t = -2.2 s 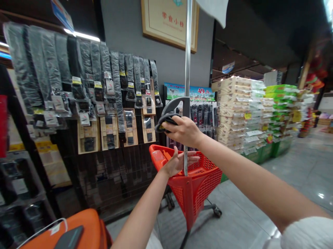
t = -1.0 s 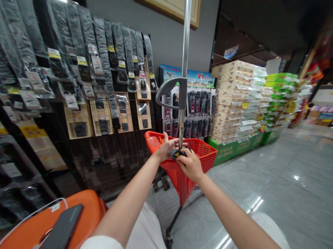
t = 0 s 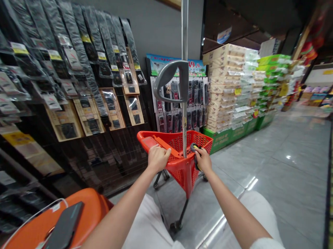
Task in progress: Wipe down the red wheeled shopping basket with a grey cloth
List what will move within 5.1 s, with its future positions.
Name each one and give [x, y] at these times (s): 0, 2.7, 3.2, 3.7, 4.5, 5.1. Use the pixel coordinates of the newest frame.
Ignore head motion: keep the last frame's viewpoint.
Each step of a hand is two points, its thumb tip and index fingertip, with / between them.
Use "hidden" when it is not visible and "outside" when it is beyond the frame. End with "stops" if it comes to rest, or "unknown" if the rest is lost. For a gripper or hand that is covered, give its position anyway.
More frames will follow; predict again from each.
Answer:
red wheeled shopping basket: [180, 159] [193, 143] [194, 143] [195, 145] [193, 147] [199, 149]
grey and yellow cloth: [195, 151] [205, 179] [210, 164] [227, 157] [226, 145] [231, 144]
left hand: [170, 148]/[168, 160] [180, 136]/[176, 139] [184, 137]/[180, 139] [186, 136]/[182, 139] [184, 136]/[181, 139] [195, 137]/[192, 142]
right hand: [195, 152]/[192, 149] [205, 176]/[209, 173] [205, 163]/[214, 160] [229, 150]/[226, 143] [227, 145]/[223, 141] [226, 148]/[222, 142]

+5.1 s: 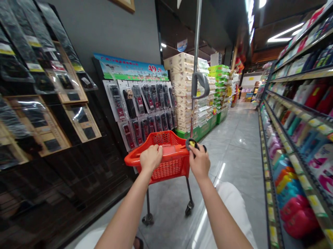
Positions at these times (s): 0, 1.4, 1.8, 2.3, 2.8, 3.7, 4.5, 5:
grey and yellow cloth: [194, 146] hidden [195, 143] [177, 152] [184, 147] [171, 148] [162, 150] [175, 149]
left hand: [160, 146]/[158, 151] [155, 148]/[154, 151] [160, 148]/[158, 145] [159, 148]/[156, 160] [159, 148]/[157, 160] [155, 149]/[153, 161] [153, 151]/[151, 162] [149, 154]/[149, 165]

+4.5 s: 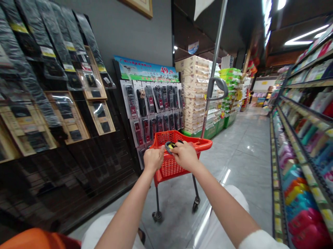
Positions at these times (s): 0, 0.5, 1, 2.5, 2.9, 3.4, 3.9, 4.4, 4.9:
red wheeled shopping basket: [171, 158] [169, 156] [173, 157] [179, 151] [180, 153] [179, 152] [178, 150] [180, 146] [178, 152]
grey and yellow cloth: [171, 147] [184, 147] [205, 148] [189, 150] [197, 152] [195, 154] [200, 153] [208, 141] [214, 140]
left hand: [164, 147]/[160, 157] [160, 149]/[158, 159] [162, 151]/[158, 162] [177, 148]/[173, 160] [169, 150]/[175, 153] [177, 151]/[182, 150] [188, 151]/[190, 148] [188, 152]/[190, 149] [193, 159]/[191, 153]
right hand: [175, 151]/[172, 152] [182, 155]/[179, 147] [204, 151]/[202, 145] [191, 156]/[189, 149] [194, 158]/[194, 150] [195, 159]/[195, 150] [199, 156]/[198, 151] [208, 144]/[206, 142] [214, 142]/[212, 141]

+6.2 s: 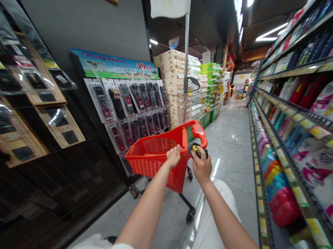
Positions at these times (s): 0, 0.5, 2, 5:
red wheeled shopping basket: [161, 156] [163, 154] [167, 152] [167, 152]
grey and yellow cloth: [196, 149] [192, 151] [186, 173] [178, 179]
left hand: [178, 145]/[183, 151] [178, 145]/[185, 151] [174, 146]/[181, 151] [179, 154]/[174, 158]
right hand: [195, 157]/[190, 149] [190, 159]/[185, 154] [184, 172]/[184, 169] [178, 178]/[179, 172]

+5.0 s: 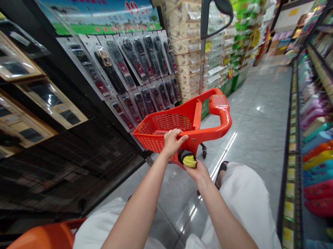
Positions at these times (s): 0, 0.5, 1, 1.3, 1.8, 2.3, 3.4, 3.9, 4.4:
grey and yellow cloth: [188, 159] [192, 157] [193, 164] [197, 156] [193, 163] [190, 174] [198, 154] [231, 138] [228, 116]
left hand: [188, 134]/[182, 139] [190, 135]/[184, 139] [190, 135]/[184, 138] [190, 135]/[185, 138] [186, 134]/[180, 140] [187, 134]/[182, 138] [176, 130]/[182, 134] [179, 130]/[187, 133] [183, 128]/[192, 131]
right hand: [188, 158]/[188, 153] [192, 153]/[192, 148] [197, 155]/[197, 154] [200, 152]/[204, 146] [193, 160]/[197, 156] [191, 169]/[196, 167] [198, 141]/[203, 138] [235, 128]/[244, 120] [217, 125]/[213, 120]

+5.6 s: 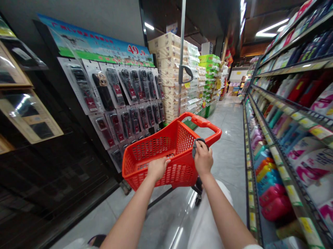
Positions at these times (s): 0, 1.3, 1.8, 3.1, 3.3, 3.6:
red wheeled shopping basket: [164, 156] [154, 166] [146, 169] [149, 180] [149, 185] [149, 186]
grey and yellow cloth: [198, 146] [187, 161] [177, 167] [188, 136] [183, 140] [179, 138]
left hand: [170, 160]/[166, 164] [175, 167]/[175, 175] [169, 166]/[172, 172] [178, 171]/[183, 172] [179, 172]/[183, 173] [157, 165]/[155, 159]
right hand: [197, 151]/[194, 143] [187, 157]/[186, 151] [177, 164]/[176, 156] [185, 141]/[184, 138] [181, 144]/[179, 142] [178, 143]/[174, 143]

